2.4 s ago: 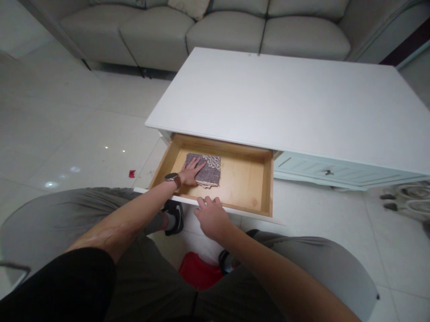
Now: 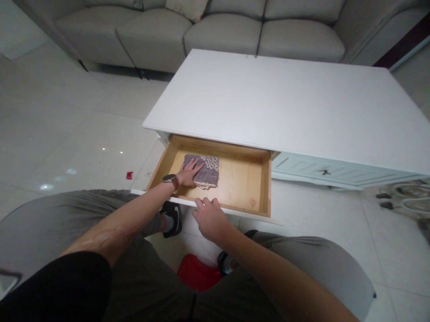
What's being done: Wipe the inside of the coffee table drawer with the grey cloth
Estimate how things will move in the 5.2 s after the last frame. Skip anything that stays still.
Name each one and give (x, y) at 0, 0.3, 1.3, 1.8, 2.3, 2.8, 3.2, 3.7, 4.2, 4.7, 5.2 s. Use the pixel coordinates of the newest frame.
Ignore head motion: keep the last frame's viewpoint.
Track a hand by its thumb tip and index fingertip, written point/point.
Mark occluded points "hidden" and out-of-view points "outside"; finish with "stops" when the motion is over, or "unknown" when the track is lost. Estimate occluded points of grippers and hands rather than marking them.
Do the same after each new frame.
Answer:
grey patterned cloth: (202, 171) (201, 169) (245, 171) (199, 160) (192, 162) (192, 161) (193, 162) (193, 162) (193, 162) (193, 162) hidden
left hand: (195, 187)/(203, 163) (194, 182)/(202, 163) (249, 189)/(252, 166) (202, 175)/(201, 155) (196, 184)/(193, 155) stops

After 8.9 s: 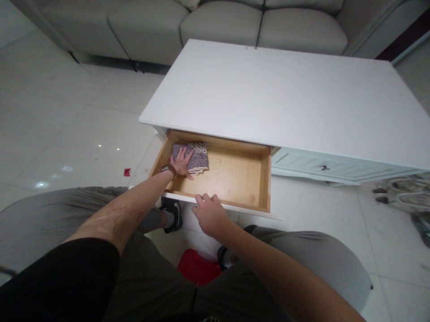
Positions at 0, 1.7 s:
grey patterned cloth: (191, 157) (220, 159)
left hand: (195, 180)/(193, 149) (220, 175)/(222, 159)

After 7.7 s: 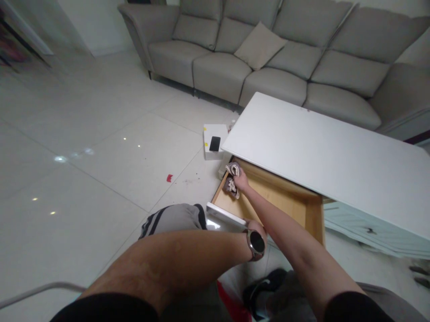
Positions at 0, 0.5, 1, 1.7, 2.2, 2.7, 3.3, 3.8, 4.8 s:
grey patterned cloth: (232, 179) (232, 182) (243, 177) (246, 172) (274, 186) (246, 173) (308, 201) (311, 203) (254, 177)
right hand: (236, 179)/(234, 170) (235, 181)/(234, 172) (250, 190)/(244, 176) (247, 176)/(241, 176) (277, 190)/(270, 188) (244, 177)/(238, 177) (305, 203)/(297, 202) (299, 203)/(296, 201) (252, 178)/(248, 178)

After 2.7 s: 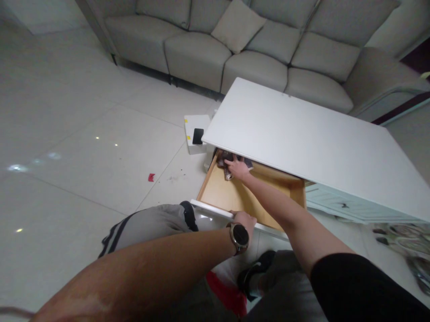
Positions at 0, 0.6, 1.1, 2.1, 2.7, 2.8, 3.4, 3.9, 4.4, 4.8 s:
grey patterned cloth: (232, 164) (292, 186) (294, 187) (240, 168) (284, 183) (287, 187) (289, 191) (290, 207) (287, 190) (290, 211)
left hand: (248, 232)/(253, 221) (247, 231)/(251, 219) (247, 228)/(251, 218) (245, 234)/(250, 222) (243, 234)/(249, 220) stops
right hand: (230, 169)/(224, 169) (289, 187)/(282, 188) (284, 188)/(282, 187) (237, 169)/(234, 169) (280, 187)/(279, 184) (286, 189)/(284, 185) (284, 193)/(278, 189) (291, 212)/(286, 211) (289, 193)/(282, 188) (288, 221)/(285, 219)

